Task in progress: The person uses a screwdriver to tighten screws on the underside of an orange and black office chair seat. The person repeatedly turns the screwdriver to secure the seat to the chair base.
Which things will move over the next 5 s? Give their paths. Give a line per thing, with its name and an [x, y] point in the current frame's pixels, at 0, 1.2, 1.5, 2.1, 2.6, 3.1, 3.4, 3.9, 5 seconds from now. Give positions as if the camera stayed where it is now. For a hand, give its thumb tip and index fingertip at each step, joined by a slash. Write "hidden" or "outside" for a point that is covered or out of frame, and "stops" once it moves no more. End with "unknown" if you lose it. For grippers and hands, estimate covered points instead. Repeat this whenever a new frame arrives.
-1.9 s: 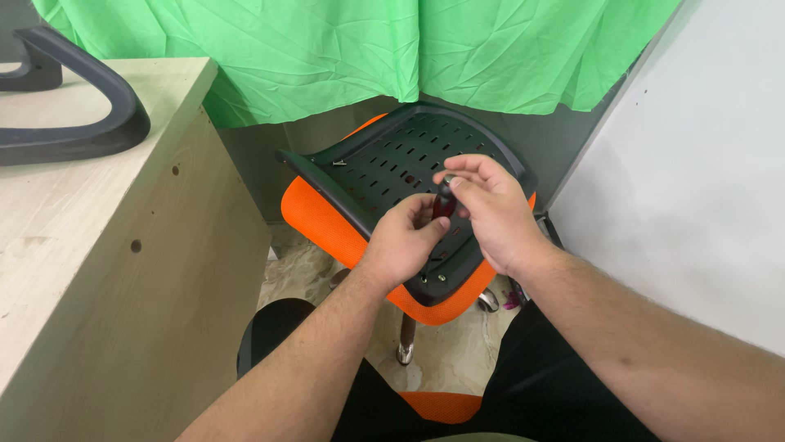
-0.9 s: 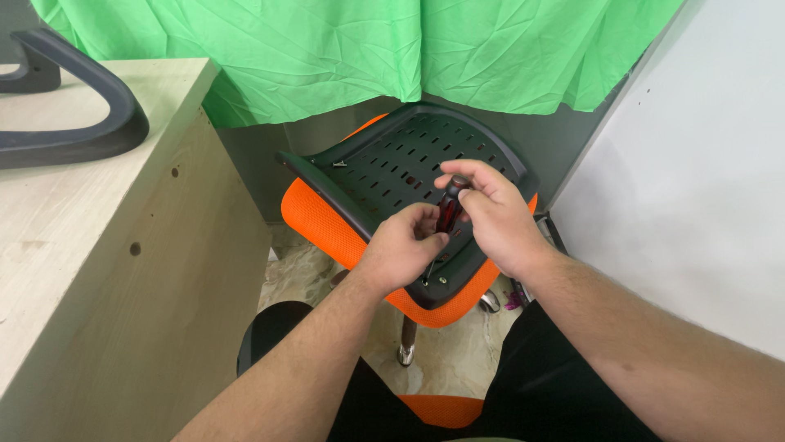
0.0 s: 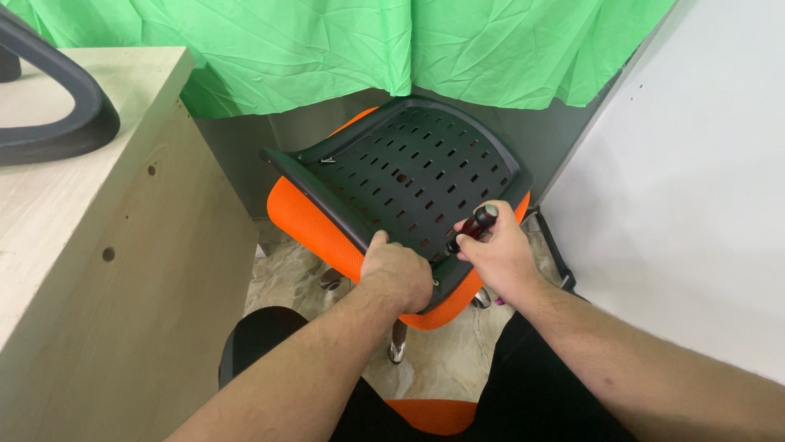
red and black screwdriver: [469, 231] [484, 233] [482, 235] [481, 235] [489, 231] [493, 231] [492, 230] [478, 229] [457, 230]
left hand: [408, 288]/[407, 296] [420, 295]/[421, 301] [428, 290]/[430, 292] [426, 286]/[428, 291] [424, 303]/[427, 293] [420, 308]/[421, 304] [420, 304]/[422, 302] [421, 300]/[424, 302] [455, 250]/[455, 231]
right hand: [460, 235]/[473, 215] [474, 237]/[486, 223] [473, 239]/[486, 220] [473, 241]/[485, 222] [478, 231]/[492, 217] [479, 230]/[495, 219] [479, 230]/[494, 221] [466, 238]/[475, 216] [460, 236]/[448, 210]

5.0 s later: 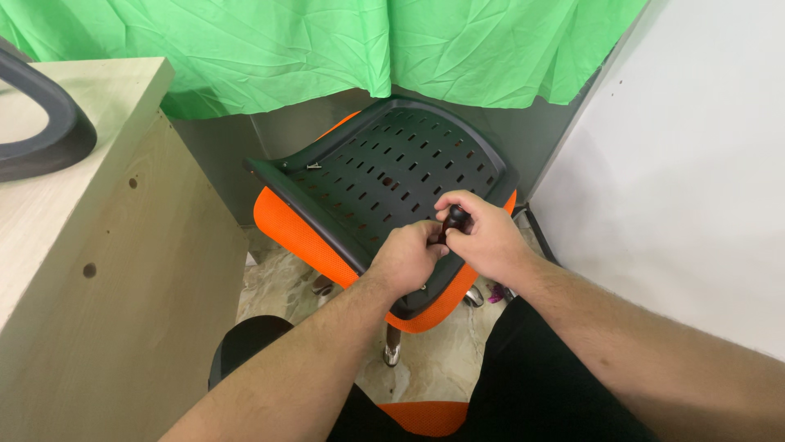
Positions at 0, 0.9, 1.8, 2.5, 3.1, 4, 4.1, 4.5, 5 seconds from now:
left hand: [447, 249]/[446, 229] [446, 248]/[445, 233] [441, 237]/[441, 216] [441, 244]/[436, 224] [440, 245]/[432, 223] [437, 237]/[434, 213] [439, 240]/[432, 219] stops
right hand: [450, 235]/[438, 209] [447, 222]/[433, 195] [457, 205]/[441, 192] [447, 204]/[438, 192] [447, 201]/[435, 190] [452, 196]/[437, 188] [445, 198]/[434, 188] [447, 198]/[439, 184] [441, 199]/[432, 189]

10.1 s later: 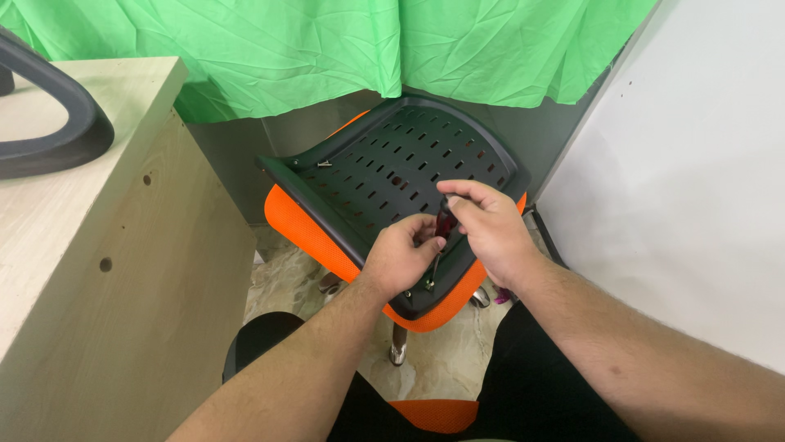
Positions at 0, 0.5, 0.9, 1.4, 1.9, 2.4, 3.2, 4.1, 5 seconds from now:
red and black screwdriver: [444, 223] [444, 222] [446, 223] [439, 235] [446, 234] [446, 235] [472, 205] [450, 225] [450, 227]
left hand: [443, 242]/[438, 225] [442, 239]/[441, 223] [448, 243]/[438, 227] [434, 279]/[431, 258] [415, 285]/[419, 274] [416, 285]/[418, 281] [412, 266]/[410, 256] [394, 279]/[399, 284] [400, 274]/[404, 272]
right hand: [452, 201]/[438, 190] [459, 197]/[444, 186] [454, 200]/[439, 187] [446, 217]/[434, 204] [460, 219]/[444, 204] [451, 222]/[443, 201] [475, 199]/[477, 179] [453, 224]/[449, 203] [453, 226]/[449, 205]

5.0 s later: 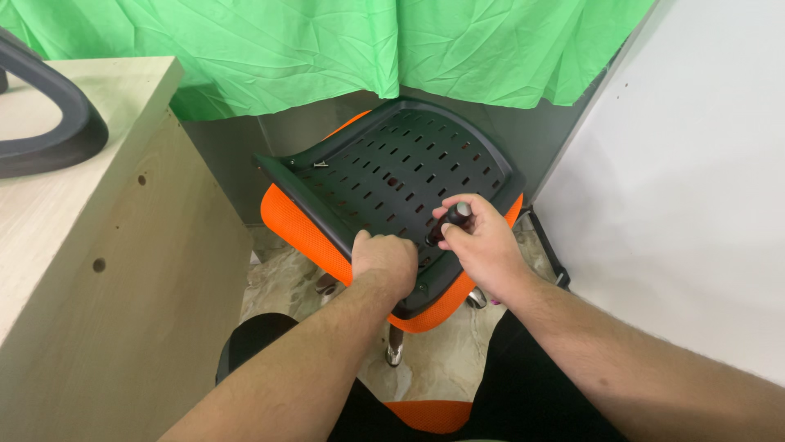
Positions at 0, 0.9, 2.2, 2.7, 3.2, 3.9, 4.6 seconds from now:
red and black screwdriver: [444, 227] [440, 238] [501, 242] [414, 237] [395, 236] [494, 217] [457, 232]
black perforated chair backrest: [391, 182] [391, 190] [420, 193] [407, 199] [406, 199] [430, 195] [432, 191]
orange swivel chair seat: [309, 238] [302, 240] [356, 276] [402, 288] [395, 287] [438, 315] [338, 263]
left hand: [395, 274]/[400, 272] [402, 282]/[375, 250] [473, 277]/[479, 247] [386, 252]/[356, 229] [373, 263]/[353, 224] [449, 270]/[446, 238] [449, 271]/[440, 273]
right hand: [447, 226]/[443, 205] [442, 232]/[443, 209] [502, 247]/[501, 220] [418, 253]/[405, 226] [392, 250]/[386, 225] [490, 223]/[494, 202] [454, 245]/[454, 222]

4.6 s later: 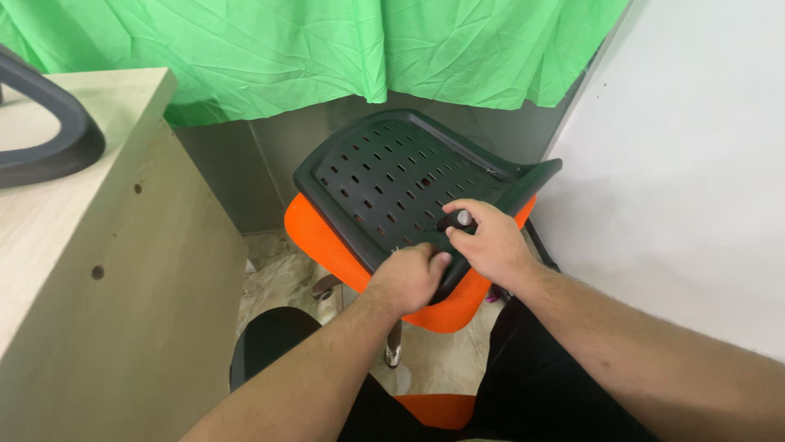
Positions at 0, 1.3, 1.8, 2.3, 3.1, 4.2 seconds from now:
left hand: [443, 259]/[435, 262] [416, 263]/[413, 256] [419, 259]/[421, 255] [433, 268]/[432, 264] [410, 273]/[421, 264] [410, 289]/[412, 274]
right hand: [447, 233]/[448, 212] [460, 236]/[460, 215] stops

